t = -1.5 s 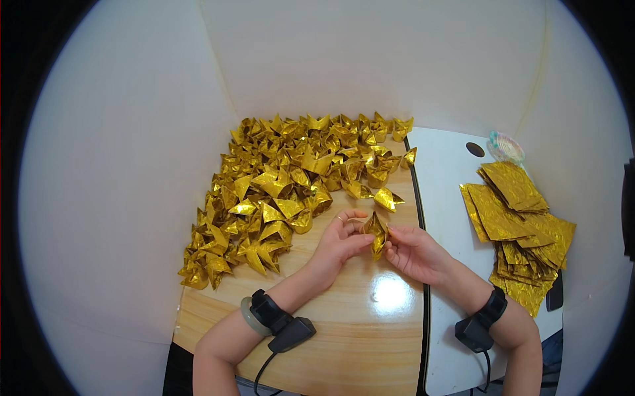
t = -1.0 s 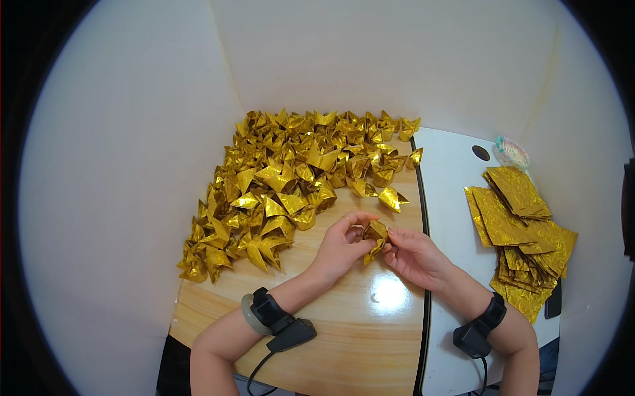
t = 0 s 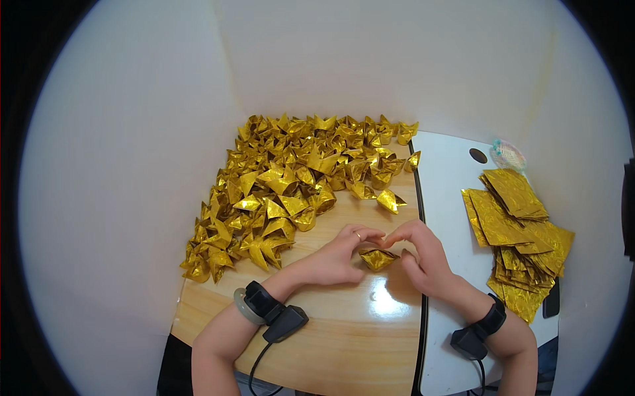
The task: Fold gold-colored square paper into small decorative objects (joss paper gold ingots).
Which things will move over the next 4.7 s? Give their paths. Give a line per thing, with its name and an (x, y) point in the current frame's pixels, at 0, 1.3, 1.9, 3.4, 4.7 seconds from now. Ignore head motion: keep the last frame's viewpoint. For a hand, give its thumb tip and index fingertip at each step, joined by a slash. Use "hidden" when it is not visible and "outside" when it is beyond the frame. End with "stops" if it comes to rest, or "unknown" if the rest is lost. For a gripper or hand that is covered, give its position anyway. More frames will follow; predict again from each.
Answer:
gold foil paper sheet: (514, 193) (514, 193) (514, 193) (515, 187) (396, 286)
left hand: (369, 276)/(380, 236) (372, 284)/(384, 250) (375, 265)/(376, 236) (364, 252)/(371, 244) (362, 263)/(372, 262)
right hand: (404, 254)/(392, 239) (394, 267)/(385, 260) (387, 261)/(391, 251) (500, 207)/(501, 205) (395, 261)/(401, 234)

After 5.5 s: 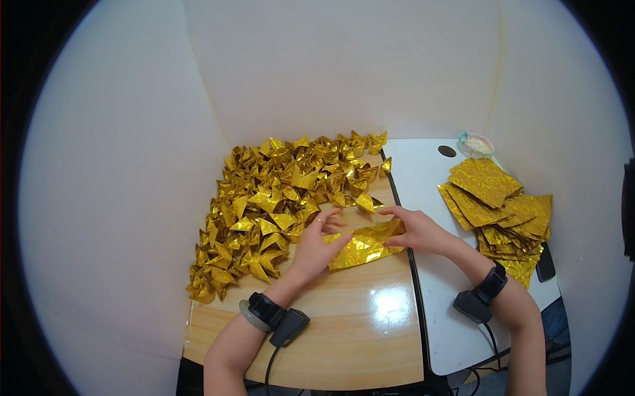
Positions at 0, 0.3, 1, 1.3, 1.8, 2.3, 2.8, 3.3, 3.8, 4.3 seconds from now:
gold foil paper sheet: (365, 245) (370, 242) (364, 248) (359, 272) (354, 266) (364, 267) (362, 231) (367, 251) (367, 258) (365, 262)
left hand: (343, 229)/(344, 217) (359, 263)/(364, 250) (355, 249)/(362, 247) (357, 255)/(369, 259) (353, 243)/(366, 239) (359, 248)/(364, 235) (341, 239)/(342, 235) (351, 258)/(360, 253) (352, 271)/(361, 275) (348, 263)/(361, 259)
right hand: (386, 246)/(382, 212) (382, 248)/(377, 211) (390, 233)/(386, 240) (385, 252)/(382, 259) (389, 234)/(377, 233) (380, 244)/(371, 214) (398, 235)/(388, 228) (399, 259)/(385, 252) (397, 263)/(394, 255) (393, 267)/(387, 258)

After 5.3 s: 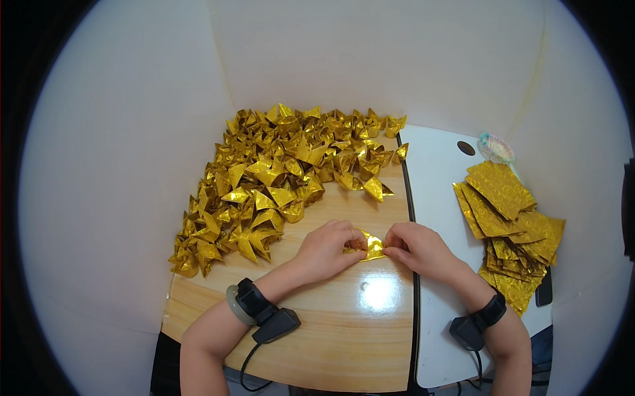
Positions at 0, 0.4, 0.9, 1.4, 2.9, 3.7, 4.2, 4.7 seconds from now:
gold foil paper sheet: (370, 247) (362, 245) (364, 242) (365, 211) (363, 245) (360, 242) (363, 238) hidden
left hand: (359, 256)/(360, 245) (352, 255)/(353, 223) (351, 230)/(358, 216) (348, 222)/(350, 216) (347, 247)/(345, 227) (348, 254)/(362, 233) (350, 261)/(363, 221) unknown
right hand: (387, 253)/(392, 245) (392, 254)/(394, 238) (392, 236)/(385, 224) (397, 216)/(386, 216) (388, 252)/(385, 234) (386, 256)/(382, 237) (382, 285)/(392, 221) (382, 264)/(392, 214)

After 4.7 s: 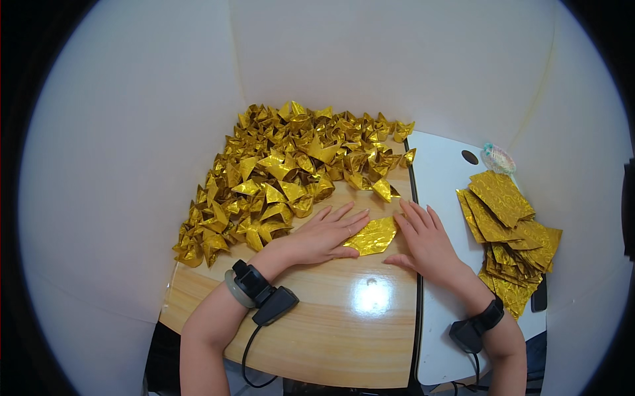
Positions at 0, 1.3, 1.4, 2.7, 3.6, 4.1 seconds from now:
gold foil paper sheet: hidden (372, 239) (372, 239) (369, 242) (369, 255) (370, 258)
right hand: (386, 263)/(398, 215) (391, 249)/(392, 239) (391, 249)/(392, 239) (388, 244)/(394, 240) (384, 253)/(392, 245) (385, 258)/(394, 250)

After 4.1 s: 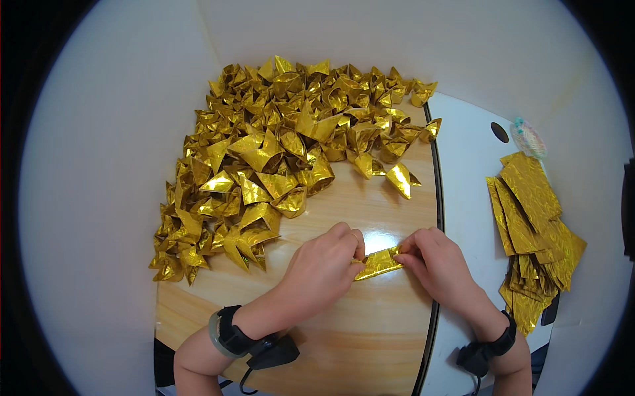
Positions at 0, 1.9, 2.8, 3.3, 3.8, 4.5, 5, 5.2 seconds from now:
gold foil paper sheet: (379, 262) (375, 264) (380, 253) (381, 252) (384, 261) (393, 249) (389, 255) (380, 264)
left hand: (360, 266)/(355, 255) (384, 338)/(371, 278) (360, 276)/(360, 256) (370, 267)/(366, 238) (362, 259)/(364, 201) (370, 258)/(369, 227) (362, 256)/(369, 236) (358, 260)/(359, 251)
right hand: (398, 260)/(409, 252) (393, 272)/(406, 250) (411, 293)/(399, 263) (413, 295)/(403, 261) (393, 293)/(396, 242) (419, 238)/(418, 217) (424, 238)/(422, 214) (414, 256)/(411, 231)

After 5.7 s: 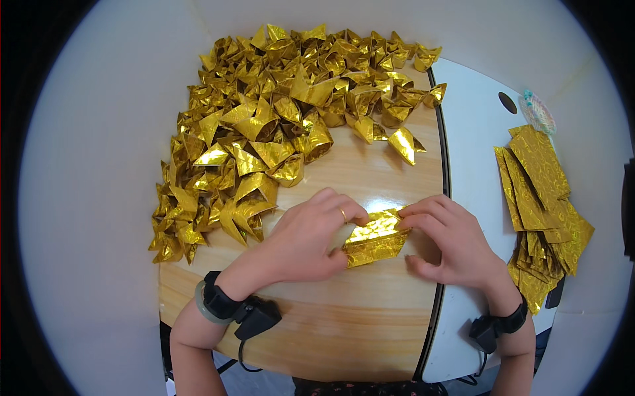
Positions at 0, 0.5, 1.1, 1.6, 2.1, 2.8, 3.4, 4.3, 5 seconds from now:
gold foil paper sheet: (376, 238) (374, 225) (372, 226) (373, 227) (377, 225) (388, 229) (381, 222) (382, 221) (377, 212)
left hand: (345, 251)/(360, 224) (357, 243)/(362, 222) (355, 232)/(348, 210) (354, 232)/(348, 215) (360, 231)/(364, 215) (372, 243)/(368, 223) (334, 236)/(383, 241) (331, 243)/(383, 239) (336, 252)/(372, 241)
right hand: (410, 252)/(408, 227) (402, 234)/(410, 226) (397, 228)/(411, 221) (398, 227)/(410, 217) (398, 224)/(410, 211) (427, 241)/(413, 218) (412, 270)/(394, 247) (411, 265)/(396, 255) (394, 245)/(397, 233)

